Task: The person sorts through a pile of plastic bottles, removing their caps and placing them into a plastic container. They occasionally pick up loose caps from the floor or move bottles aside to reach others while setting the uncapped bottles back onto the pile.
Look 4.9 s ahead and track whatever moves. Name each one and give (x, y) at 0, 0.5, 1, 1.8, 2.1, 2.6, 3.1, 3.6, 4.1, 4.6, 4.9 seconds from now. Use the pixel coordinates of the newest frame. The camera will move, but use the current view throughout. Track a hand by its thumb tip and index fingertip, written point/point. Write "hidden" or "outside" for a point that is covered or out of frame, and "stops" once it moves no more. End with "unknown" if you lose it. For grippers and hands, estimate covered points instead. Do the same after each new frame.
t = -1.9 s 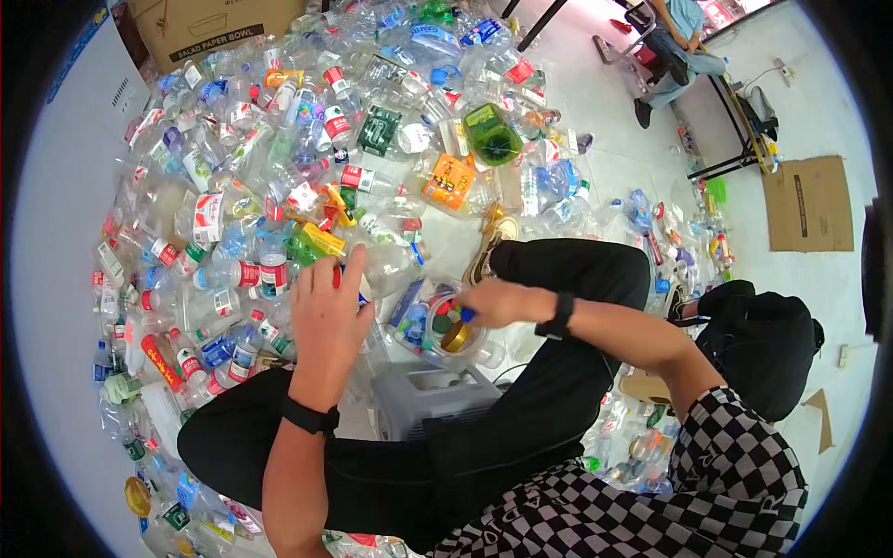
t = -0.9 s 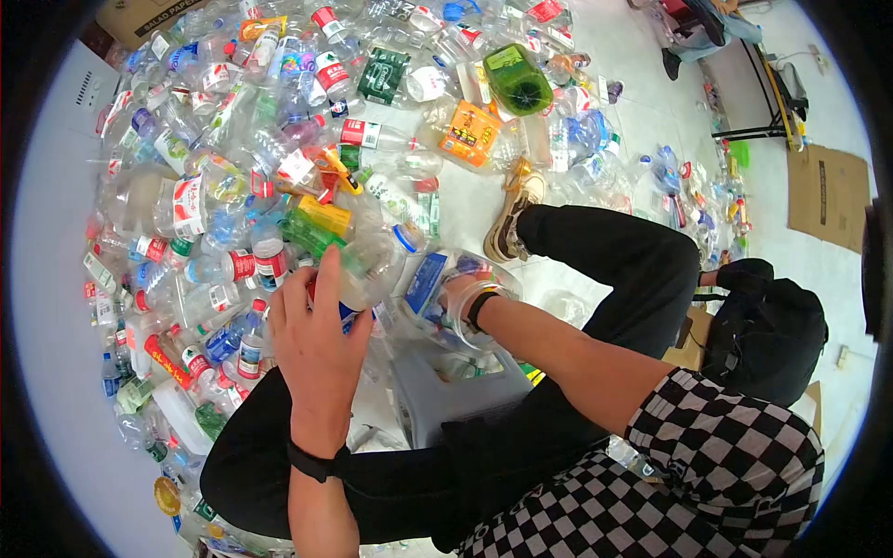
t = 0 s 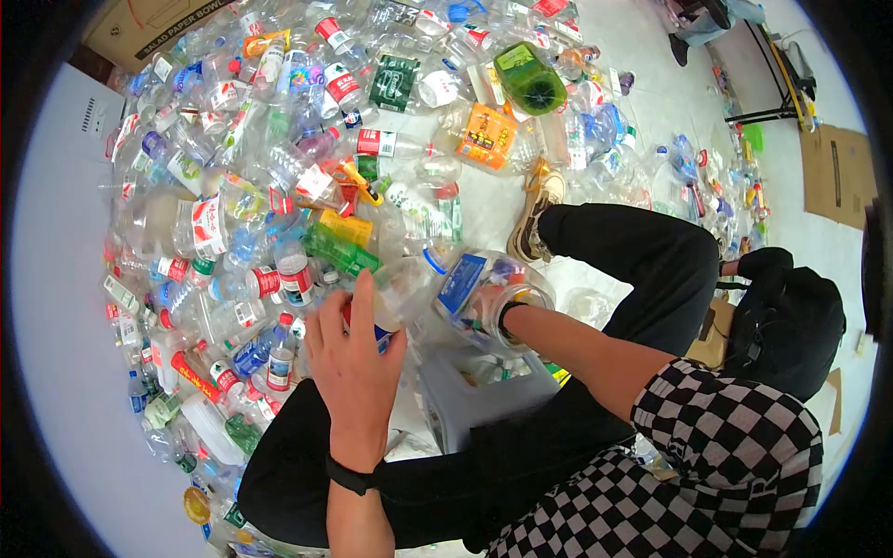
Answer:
white bottle cap: hidden hidden hidden hidden hidden (545, 306) (581, 373) (578, 370) (552, 299) hidden hidden
left hand: (390, 335)/(365, 275) (391, 331)/(367, 271) (396, 327)/(376, 269) (401, 330)/(383, 275) (414, 330)/(399, 273) (442, 363)/(432, 311) (463, 394)/(472, 359) (458, 396)/(476, 366) (431, 371)/(440, 332) (412, 354)/(401, 297) (409, 346)/(397, 285)
right hand: (484, 313)/(490, 307) (481, 312)/(484, 307) (471, 315)/(478, 308) (470, 322)/(470, 316) (481, 324)/(477, 309) (551, 345)/(526, 310) (576, 401)/(572, 358) (575, 401)/(575, 349) (550, 326)/(553, 300) (492, 319)/(490, 307) (467, 321)/(463, 317)

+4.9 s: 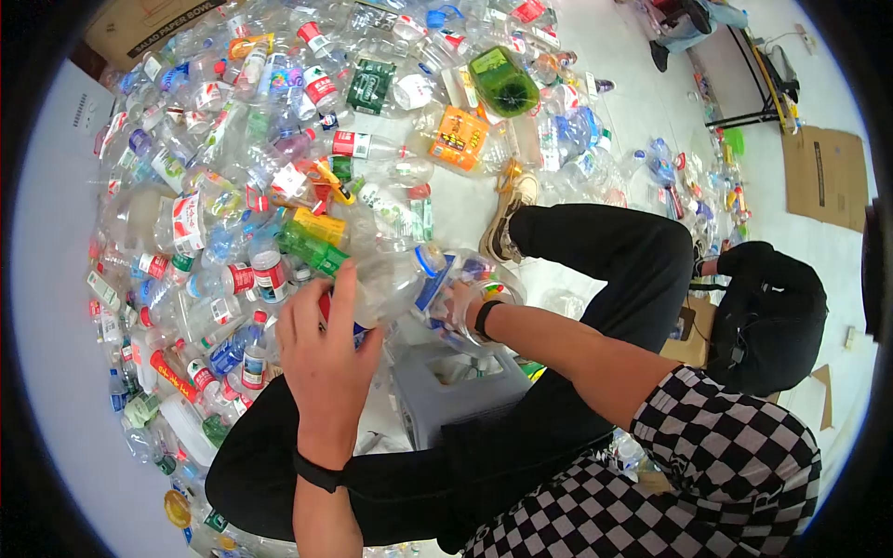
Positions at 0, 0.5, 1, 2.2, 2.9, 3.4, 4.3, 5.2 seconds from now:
left hand: (369, 331)/(354, 266) (370, 326)/(363, 263) (366, 325)/(350, 261) (364, 334)/(344, 269) (371, 324)/(357, 267) (388, 332)/(378, 277) (407, 359)/(385, 313) (135, 378)/(82, 365)
right hand: (440, 320)/(436, 316) (447, 322)/(435, 308) (443, 321)/(447, 309) (434, 328)/(438, 324) (439, 322)/(425, 301) (456, 319)/(440, 315) (604, 328)/(570, 320) (431, 304)/(426, 296)

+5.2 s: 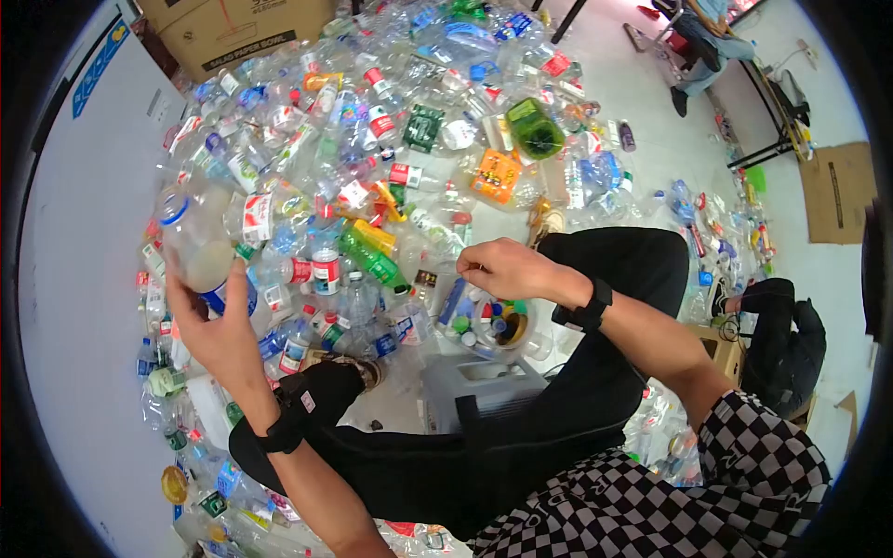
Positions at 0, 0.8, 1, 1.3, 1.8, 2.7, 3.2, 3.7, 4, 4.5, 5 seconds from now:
blue bottle cap: hidden hidden hidden hidden hidden hidden hidden (308, 203) (402, 205) (447, 242) (497, 262)
left hand: (231, 263)/(177, 247) (159, 369)/(127, 381) (138, 362)/(126, 394) (139, 381)/(135, 405) (139, 362)/(126, 383) (149, 365)/(131, 380) (157, 355)/(131, 364) (265, 298)/(221, 270) (366, 309)/(310, 243) (408, 322)/(367, 249) (431, 317)/(412, 251)
right hand: (469, 272)/(465, 271) (330, 354)/(334, 352) (309, 347)/(309, 342) (306, 341)/(306, 335) (322, 341)/(319, 340) (334, 346)/(337, 345) (339, 353)/(337, 349) (304, 209)/(301, 200) (403, 231)/(376, 184) (450, 280)/(427, 210) (505, 292)/(482, 239)

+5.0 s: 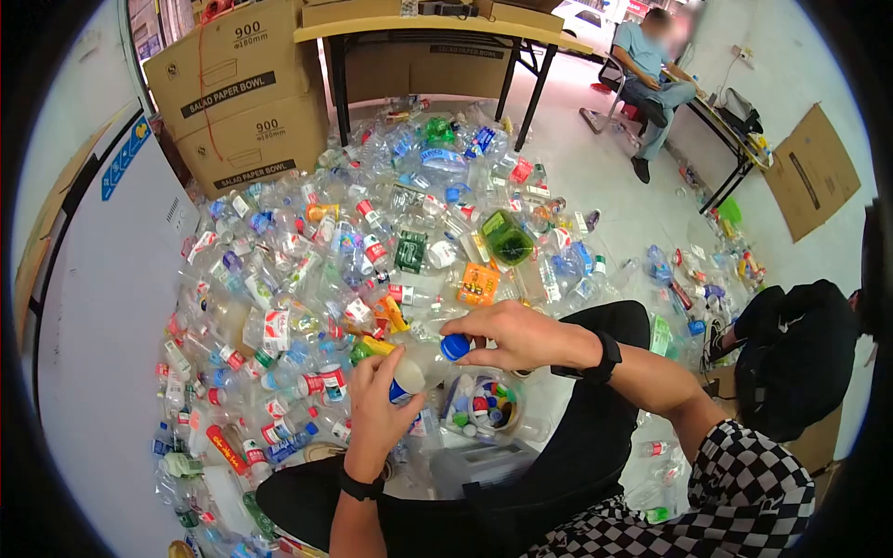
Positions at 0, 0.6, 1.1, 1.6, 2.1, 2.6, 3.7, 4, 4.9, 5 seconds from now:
blue bottle cap: (455, 346) (480, 351) (487, 359) hidden hidden hidden hidden hidden hidden hidden
blue bottle cap: hidden hidden hidden hidden hidden hidden (474, 339) (474, 342) (496, 365) (496, 396)
left hand: (421, 395)/(401, 347) (430, 393)/(428, 348) (431, 393)/(439, 351) (405, 382)/(398, 338) (392, 379)/(379, 335) (395, 376)/(382, 332) (424, 386)/(413, 342) (423, 389)/(416, 344) (414, 384)/(411, 340) (409, 380)/(402, 336)
right hand: (463, 365)/(443, 332) (479, 361)/(482, 337) (485, 352)/(493, 362) (494, 422)/(495, 419) (478, 410)/(474, 400) (475, 409)/(472, 401) (480, 356)/(466, 326) (476, 353)/(476, 326) (492, 380)/(488, 359) (494, 405)/(487, 390)

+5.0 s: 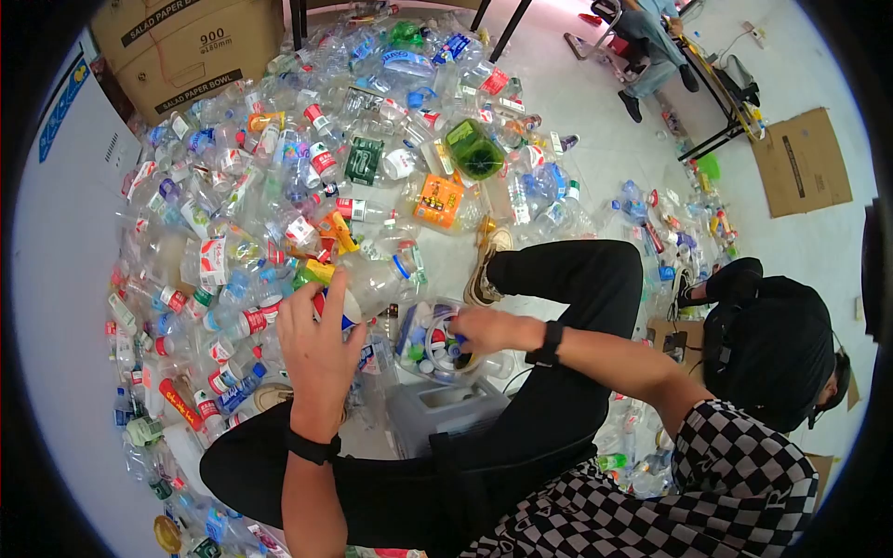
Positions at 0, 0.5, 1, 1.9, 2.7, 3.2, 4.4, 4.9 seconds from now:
left hand: (354, 326)/(341, 272) (339, 322)/(323, 269) (345, 317)/(334, 262) (353, 318)/(346, 268) (335, 318)/(329, 265) (339, 320)/(337, 268) unknown
right hand: (457, 347)/(448, 328) (459, 360)/(456, 355) (453, 357)/(445, 351) (460, 350)/(460, 349) (447, 370)/(453, 369) (428, 364)/(428, 360) (428, 339)/(431, 335) (422, 339)/(420, 333)

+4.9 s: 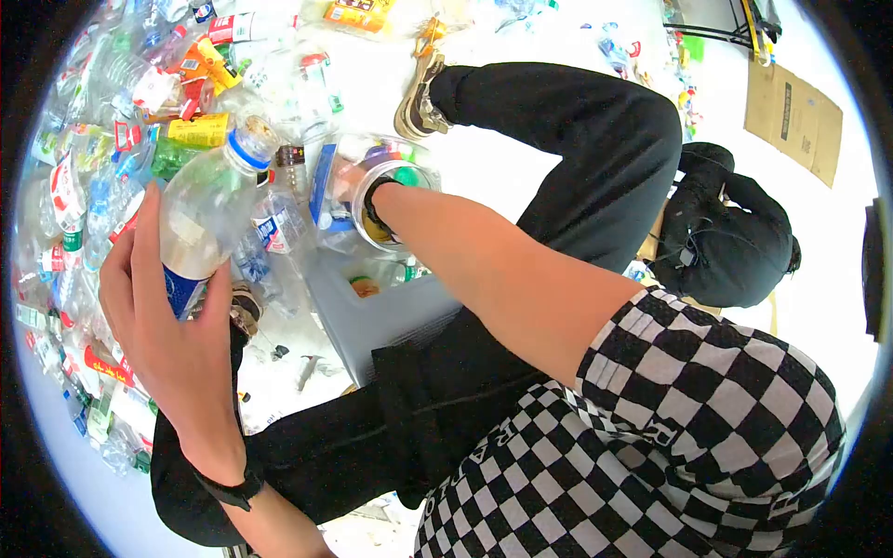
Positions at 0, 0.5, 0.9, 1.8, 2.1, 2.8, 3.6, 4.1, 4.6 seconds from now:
blue bottle cap: hidden hidden hidden (374, 210) (375, 210) (395, 211) (406, 214) (399, 212) (378, 197)
left hand: (195, 274)/(154, 189) (205, 281)/(166, 192) (201, 282)/(163, 193) (214, 272)/(170, 191) (232, 282)/(188, 201) (253, 314)/(194, 248) (253, 323)/(223, 270) (254, 314)/(233, 250) (252, 294)/(242, 221)
right hand: (341, 195)/(338, 185) (340, 200)/(331, 186) (335, 203)/(323, 185) (348, 215)/(359, 210) (377, 221)/(380, 222) (408, 249)/(368, 153) (402, 216)/(416, 186) (387, 213)/(410, 211) (363, 185)/(388, 210)

